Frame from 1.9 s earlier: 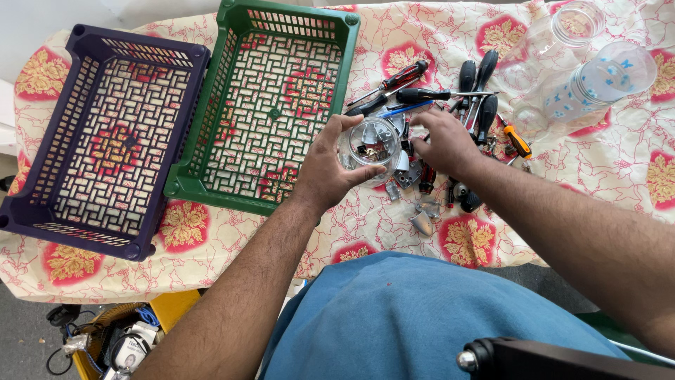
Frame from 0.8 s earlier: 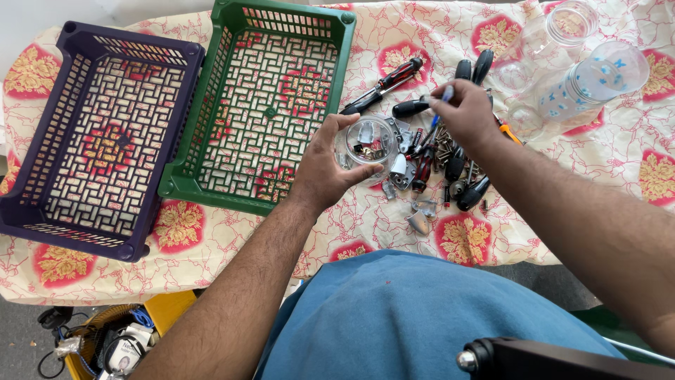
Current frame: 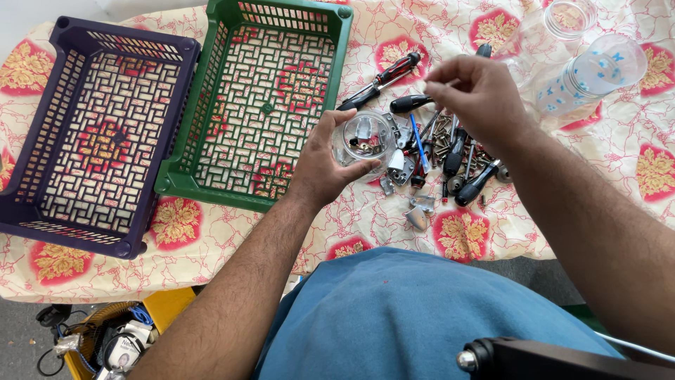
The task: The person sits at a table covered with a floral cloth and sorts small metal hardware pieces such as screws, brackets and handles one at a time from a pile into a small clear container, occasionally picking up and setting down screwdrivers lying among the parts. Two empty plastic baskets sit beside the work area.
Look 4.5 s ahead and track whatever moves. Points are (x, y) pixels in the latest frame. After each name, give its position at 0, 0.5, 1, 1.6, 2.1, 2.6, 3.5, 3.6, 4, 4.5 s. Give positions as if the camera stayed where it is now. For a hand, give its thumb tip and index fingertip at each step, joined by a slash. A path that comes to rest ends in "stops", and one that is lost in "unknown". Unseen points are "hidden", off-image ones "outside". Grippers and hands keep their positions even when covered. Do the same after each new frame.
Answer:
right hand: (430, 89)/(429, 83) (428, 190)/(413, 167) (454, 157)/(457, 136) (458, 142)/(458, 135) (484, 164)/(487, 160) (430, 214)/(420, 186) (460, 186)/(462, 168) (454, 190)/(459, 171) (461, 172)/(466, 157) (412, 184)/(406, 171)

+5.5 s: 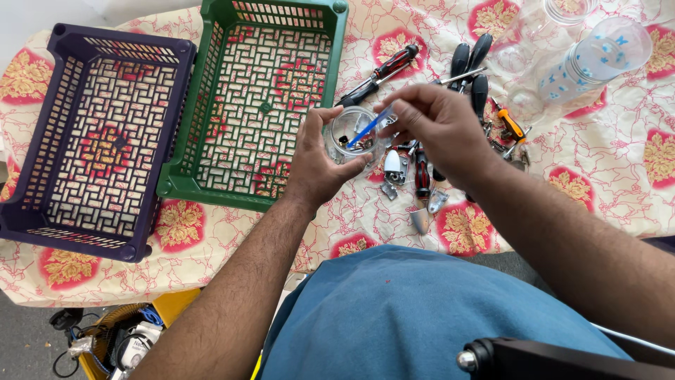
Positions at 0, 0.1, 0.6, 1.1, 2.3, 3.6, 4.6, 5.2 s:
small clear plastic jar: (355, 134) (355, 135) (355, 135) (355, 137) (351, 137) (352, 136) (355, 149) (359, 141)
thin blue plastic stick: (368, 128) (368, 138) (349, 136) stops
small dark metal pin: hidden hidden hidden hidden hidden (417, 126) (354, 106) hidden
left hand: (369, 160)/(337, 113) (369, 160)/(337, 113) (368, 161)/(338, 113) (367, 162)/(337, 114) (366, 162)/(334, 113) (367, 162)/(336, 112) (365, 116)/(362, 105) (355, 133)/(354, 118)
right hand: (395, 105)/(383, 105) (386, 116)/(374, 114) (482, 134)/(486, 124) (488, 144)/(494, 139) (400, 121)/(400, 112) (411, 132)/(423, 122) (372, 97)/(369, 101) (432, 98)/(423, 108)

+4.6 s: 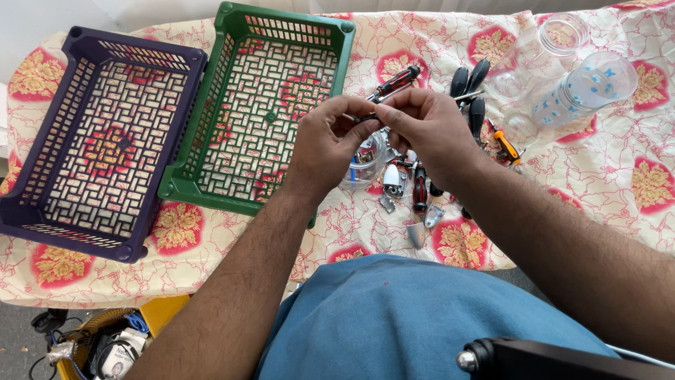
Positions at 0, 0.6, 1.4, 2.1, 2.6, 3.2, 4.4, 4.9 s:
left hand: (375, 127)/(373, 118) (364, 143)/(363, 129) (364, 140)/(353, 116) (362, 141)/(351, 118) (364, 143)/(353, 120) stops
right hand: (383, 110)/(380, 114) (438, 115)/(428, 124) (440, 148)/(435, 127) (410, 158)/(423, 143) (420, 121)/(423, 123) (397, 116)/(383, 114) (377, 163)/(378, 158) (392, 144)/(395, 142)

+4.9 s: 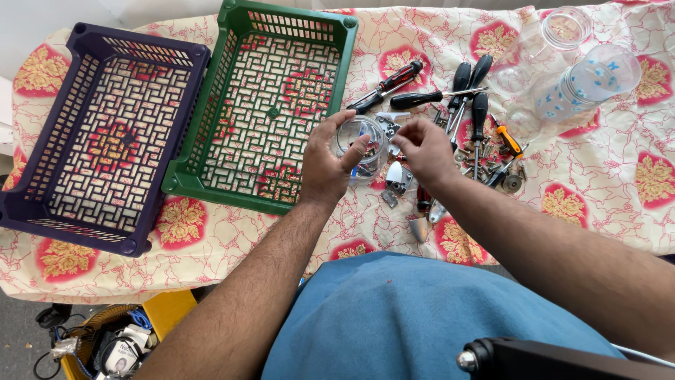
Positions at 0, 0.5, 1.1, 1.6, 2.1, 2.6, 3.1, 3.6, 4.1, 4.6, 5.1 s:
small black and red part: hidden hidden hidden hidden (409, 156) (408, 145) (407, 132) (405, 115) (358, 145) (351, 148) hidden
left hand: (370, 139)/(351, 114) (386, 152)/(352, 106) (363, 146)/(354, 133) (372, 146)/(358, 120) (369, 148)/(349, 115) stops
right hand: (395, 140)/(397, 138) (400, 119)/(400, 119) (426, 122)/(421, 128) (465, 159)/(468, 149) (407, 167)/(412, 156) (404, 161)/(410, 148) (402, 160)/(409, 150) (414, 107)/(406, 101) (370, 142)/(376, 134) (411, 102)/(412, 99) (414, 160)/(417, 154)

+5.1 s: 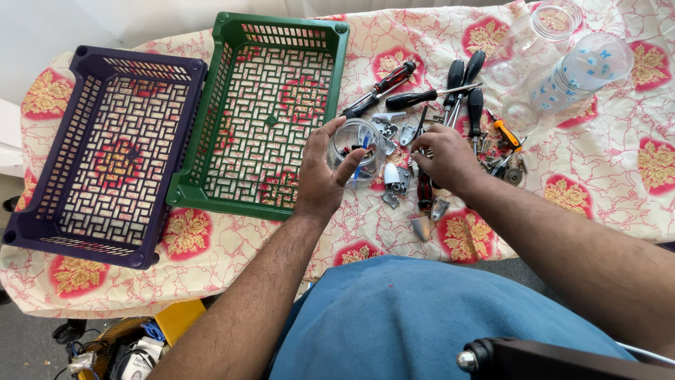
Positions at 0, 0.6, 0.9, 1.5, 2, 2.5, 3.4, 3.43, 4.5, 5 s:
small silver screw: hidden hidden hidden hidden hidden hidden hidden hidden (380, 128) (401, 133)
left hand: (366, 152)/(341, 119) (367, 155)/(342, 121) (368, 154)/(342, 120) (364, 151)/(340, 120) (365, 152)/(341, 118) (363, 152)/(339, 119) (362, 153)/(338, 118) (362, 153)/(338, 118) (386, 141)/(379, 134) (354, 153)/(349, 153)
right hand: (412, 159)/(415, 153) (399, 156)/(405, 150) (418, 105)/(414, 115) (359, 149)/(363, 142) (385, 128)/(385, 124) (467, 156)/(469, 151) (451, 166)/(460, 159) (451, 166)/(460, 159) (391, 132)/(389, 126) (413, 132)/(412, 130)

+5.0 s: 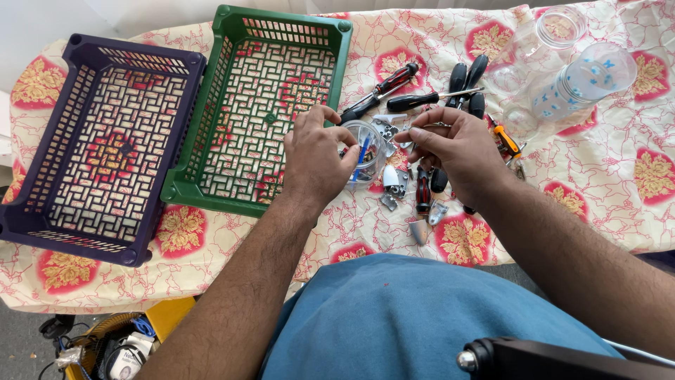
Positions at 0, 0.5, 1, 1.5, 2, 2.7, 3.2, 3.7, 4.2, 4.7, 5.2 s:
black-handled long screwdriver: (439, 180) (439, 180) (439, 180) (439, 180) (439, 180) (439, 180) (456, 155) (461, 146) (462, 137) (454, 156) (442, 159)
left hand: (356, 151)/(351, 150) (365, 144)/(361, 138) (404, 166)/(398, 139) (371, 152)/(365, 137) (362, 153)/(361, 137) (388, 168)/(362, 113) stops
right hand: (415, 130)/(415, 129) (420, 136)/(417, 133) (405, 151)/(410, 142) (420, 139)/(416, 137) (442, 136)/(440, 133) (464, 173)/(471, 156) (458, 183)/(460, 155) (441, 198)/(434, 176) (426, 190)/(426, 179) (455, 191)/(461, 154) (498, 169)/(494, 162)

